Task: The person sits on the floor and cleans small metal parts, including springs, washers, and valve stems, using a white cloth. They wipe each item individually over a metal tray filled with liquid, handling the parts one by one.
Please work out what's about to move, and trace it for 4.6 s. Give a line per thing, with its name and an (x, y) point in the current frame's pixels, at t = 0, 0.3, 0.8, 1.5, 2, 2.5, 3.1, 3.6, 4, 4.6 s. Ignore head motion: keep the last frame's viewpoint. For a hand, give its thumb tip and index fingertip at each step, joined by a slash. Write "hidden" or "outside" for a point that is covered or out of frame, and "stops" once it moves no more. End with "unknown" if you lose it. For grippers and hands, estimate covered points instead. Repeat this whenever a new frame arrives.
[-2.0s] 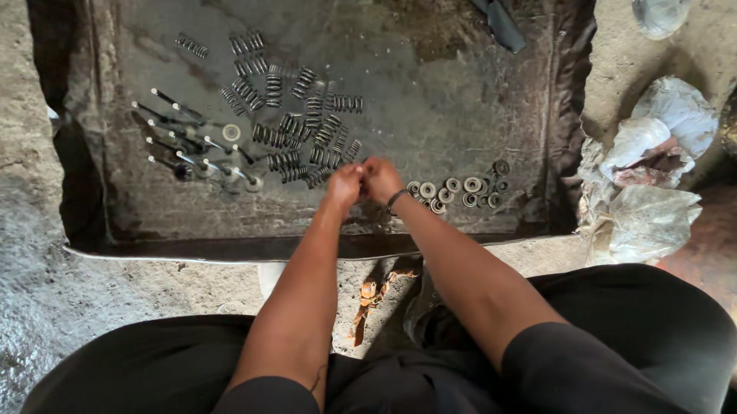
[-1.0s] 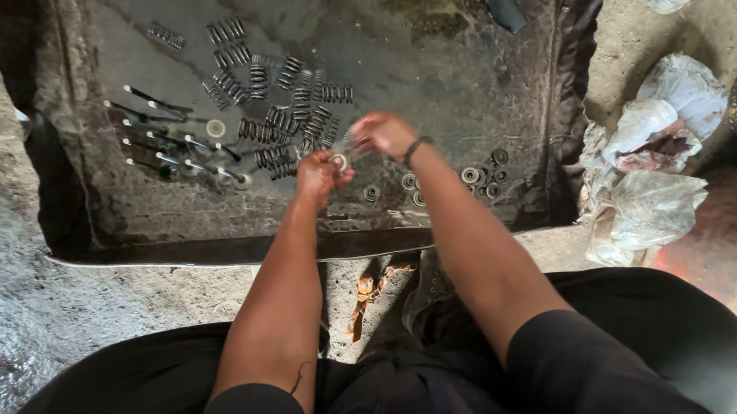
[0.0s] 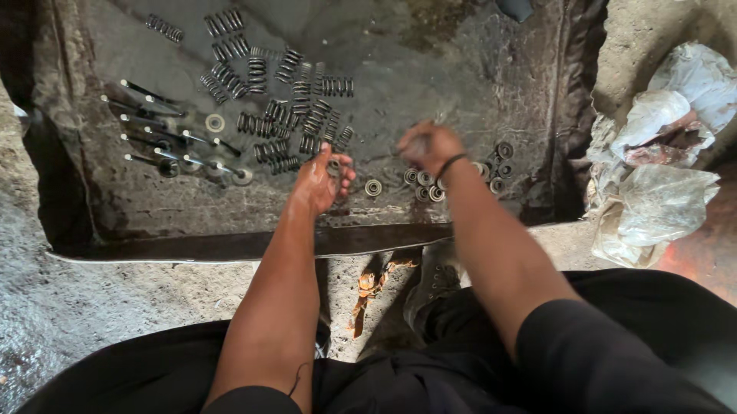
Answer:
round metal spring retainer washer: (373, 186) (373, 186) (373, 186) (373, 186) (364, 179) (355, 172) (335, 182) (339, 183) hidden hidden
left hand: (326, 146)/(347, 162) (338, 158)/(347, 158) (340, 160)/(342, 161) (345, 171)/(351, 173) (343, 179)/(348, 179) (354, 165)/(355, 177) (340, 162)/(349, 161) (345, 162)/(342, 171) (345, 167)/(346, 165) (343, 158)/(349, 162)
right hand: (416, 122)/(407, 130) (364, 122)/(357, 133) (369, 140)/(361, 154) (386, 158)/(387, 149) (374, 191)/(373, 179) (353, 161)/(355, 171) (420, 121)/(413, 126) (434, 104)/(426, 112) (363, 137)/(356, 146) (358, 145)/(351, 155)

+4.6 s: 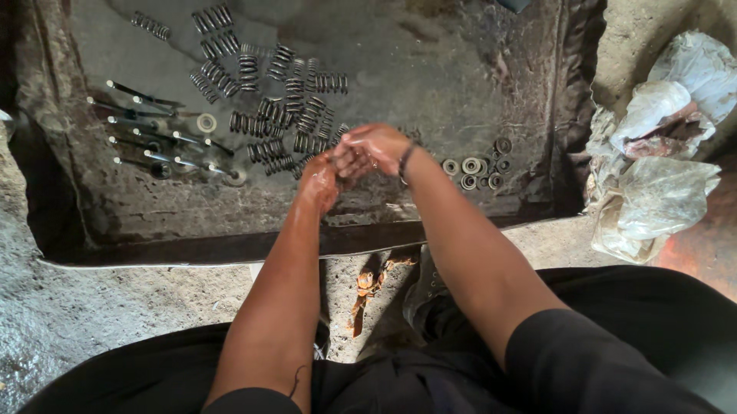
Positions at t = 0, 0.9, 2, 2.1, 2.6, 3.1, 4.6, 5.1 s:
round metal spring retainer washer: (407, 174) (407, 174) (407, 174) (407, 174) hidden hidden hidden (387, 139)
left hand: (340, 150)/(346, 154) (344, 150)/(348, 161) (345, 162)/(348, 160) (345, 163)/(351, 161) (336, 157)/(343, 163) (351, 163)/(352, 170) (351, 173)/(349, 174) (350, 176)/(347, 177)
right hand: (355, 137)/(348, 146) (411, 95)/(403, 104) (357, 137)/(350, 147) (374, 116)/(367, 122) (356, 138)/(348, 151) (403, 169)/(405, 158) (450, 123)/(452, 121) (393, 115)/(376, 128)

